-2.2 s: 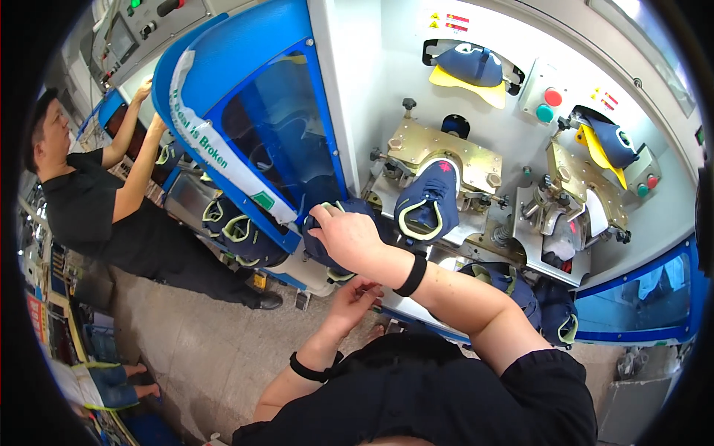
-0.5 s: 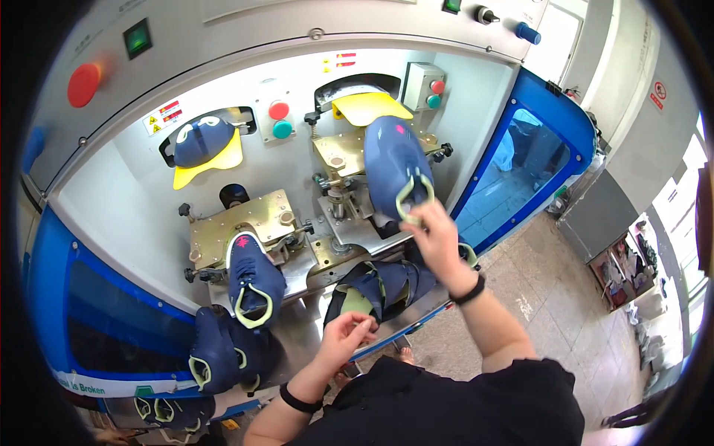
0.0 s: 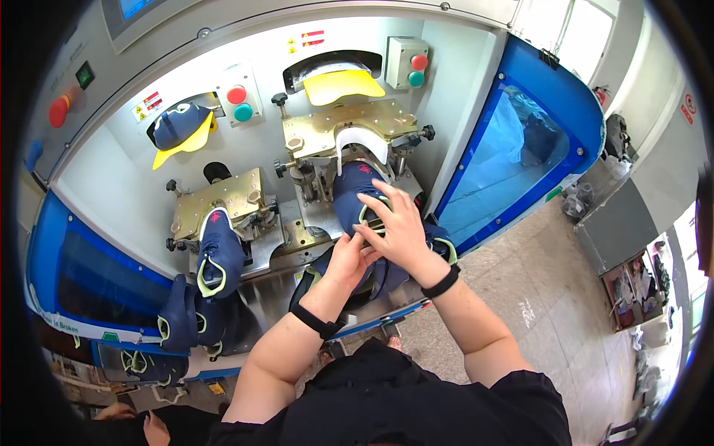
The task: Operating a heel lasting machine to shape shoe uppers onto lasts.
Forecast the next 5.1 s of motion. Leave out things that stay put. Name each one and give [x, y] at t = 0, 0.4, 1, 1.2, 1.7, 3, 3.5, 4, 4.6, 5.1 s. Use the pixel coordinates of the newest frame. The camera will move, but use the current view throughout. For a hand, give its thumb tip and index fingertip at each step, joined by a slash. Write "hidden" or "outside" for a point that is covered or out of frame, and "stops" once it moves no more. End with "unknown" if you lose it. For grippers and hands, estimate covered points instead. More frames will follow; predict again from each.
navy shoe upper with green lining: hidden hidden hidden hidden hidden [298, 231] [342, 97] [341, 66] stops
left hand: [360, 224]/[365, 224] [359, 229]/[365, 229] [358, 228]/[365, 230] [358, 230]/[365, 233] [361, 233]/[370, 242] [284, 267]/[285, 243] [288, 254]/[308, 231] [258, 286]/[278, 277] [345, 292]/[340, 284] [351, 299]/[343, 283]
right hand: [361, 229]/[366, 201] [356, 232]/[356, 205] [352, 230]/[353, 202] [350, 230]/[352, 202] [354, 231]/[354, 207] [351, 269]/[356, 245] [359, 109]/[373, 97] [390, 87]/[399, 85] [393, 279]/[388, 279] [375, 299]/[381, 281]

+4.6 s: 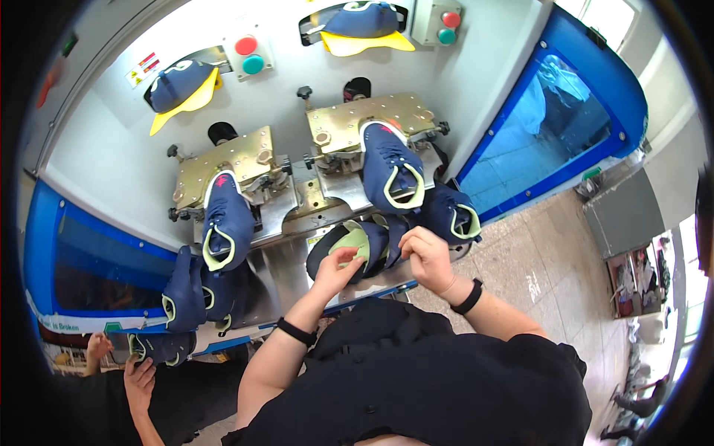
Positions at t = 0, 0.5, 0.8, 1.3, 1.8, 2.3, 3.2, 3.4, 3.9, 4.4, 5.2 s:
small stack of navy shoe uppers: [359, 248] [357, 244] [341, 252] [346, 251] [367, 257] stops
left hand: [361, 259]/[355, 250] [367, 266]/[358, 249] [356, 280]/[339, 255] [337, 284]/[315, 249] [353, 271]/[338, 245] [347, 268]/[336, 238] [413, 344]/[411, 329] [442, 366]/[445, 354] [481, 377]/[480, 366] [547, 433]/[548, 428] outside
right hand: [416, 248]/[411, 248] [391, 267]/[396, 247] [385, 269]/[389, 253] [381, 284]/[384, 264] [377, 294]/[379, 260] [382, 294]/[383, 259] [438, 382]/[440, 374] [473, 422]/[473, 419] outside outside unknown

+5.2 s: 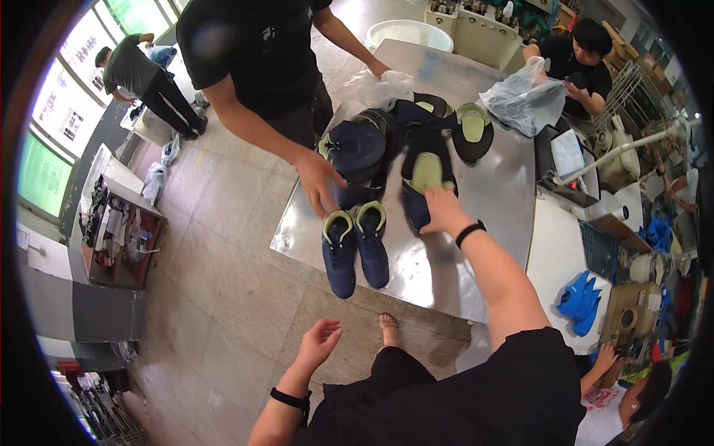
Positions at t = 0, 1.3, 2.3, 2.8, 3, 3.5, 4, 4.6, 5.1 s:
stack of navy uppers with black and green lining: [427, 178] [274, 364] [262, 441] outside outside outside outside outside outside
large bundle of navy shoe uppers: [357, 151] [354, 162] [383, 258] outside outside hidden hidden outside hidden
left hand: [341, 333]/[338, 326] [274, 380]/[278, 365] outside/[265, 438] outside outside outside outside outside outside
right hand: [424, 232]/[429, 193] [368, 159]/[384, 166] [435, 286]/[436, 245] outside outside unknown

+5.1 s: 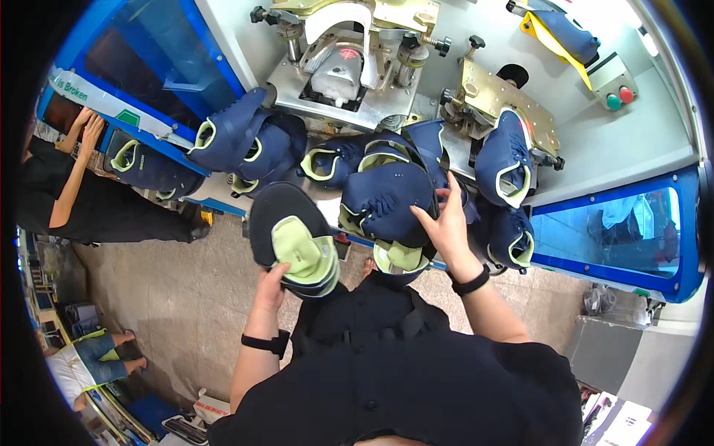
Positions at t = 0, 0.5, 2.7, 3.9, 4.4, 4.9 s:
navy shoe upper with green lining: [334, 161] [335, 158] [227, 135] stops
navy shoe upper with green lining: hidden hidden hidden outside outside [309, 58]
stack of navy uppers with black and green lining: [295, 240] [263, 251] [340, 177] [420, 196] hidden hidden
large bundle of navy shoe uppers: [393, 198] [395, 142] stops
left hand: [287, 265]/[281, 247] [247, 267]/[249, 249] [337, 204]/[355, 211] [390, 201]/[388, 167] [392, 188]/[383, 170] [330, 117]/[343, 120]
right hand: [415, 211]/[451, 175] [329, 190]/[328, 183] [418, 227]/[421, 219] outside unknown

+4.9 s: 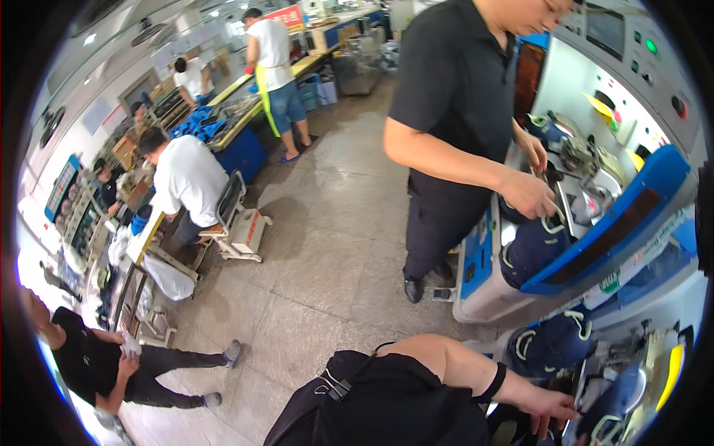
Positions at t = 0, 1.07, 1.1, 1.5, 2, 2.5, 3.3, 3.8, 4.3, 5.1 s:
navy shoe upper with green lining: [611, 406] [600, 394] [599, 393] [597, 392] [599, 392] [592, 393] stops
stack of navy uppers with black and green lining: hidden [542, 442] [542, 442] [542, 442] [542, 442] [542, 442] outside outside stops
navy shoe upper with green lining: hidden hidden hidden hidden hidden hidden hidden outside [612, 410] hidden
left hand: [570, 418]/[564, 418] [571, 390]/[568, 393] [571, 390]/[567, 393] [577, 383]/[567, 387] [577, 382]/[567, 388] [570, 379]/[560, 390] [558, 376]/[546, 391] [509, 432]/[523, 434] [609, 406]/[625, 393] [571, 382]/[574, 388]
right hand: [573, 433]/[586, 438] [576, 396]/[599, 397] [577, 392]/[598, 392] [581, 382]/[595, 386] [582, 380]/[594, 385] [583, 386]/[593, 387] outside unknown

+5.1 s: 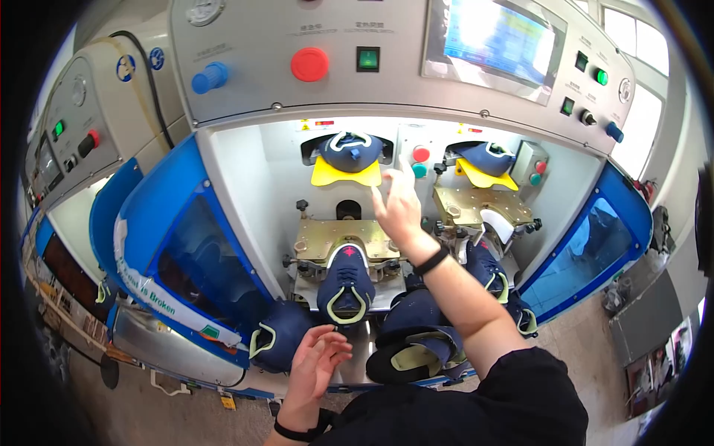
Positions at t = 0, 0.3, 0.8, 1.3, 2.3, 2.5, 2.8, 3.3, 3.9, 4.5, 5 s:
navy shoe upper with green lining: [486, 271] [486, 271] [484, 277] [440, 285] [287, 334] stops
navy shoe upper with green lining: [488, 157] [488, 157] [488, 157] [488, 157] [488, 157] [482, 157] [488, 177] [480, 277] [477, 271] stops
left hand: [322, 340]/[331, 326] [356, 341]/[367, 331] [423, 345]/[432, 343] [443, 343]/[446, 336] [479, 348]/[478, 346] [479, 345]/[478, 342] [475, 336]/[476, 334] [475, 305]/[476, 306] [477, 295]/[476, 297] [477, 294]/[475, 298] [474, 299]/[475, 306]
right hand: [373, 188]/[385, 173] [401, 216]/[406, 204] [481, 309]/[492, 301] [485, 335]/[492, 329] [528, 267]/[535, 254] [499, 162]/[504, 152] [502, 190]/[504, 189] [489, 315]/[497, 303] [480, 295]/[482, 272] [475, 289]/[478, 268] [471, 290]/[473, 270]

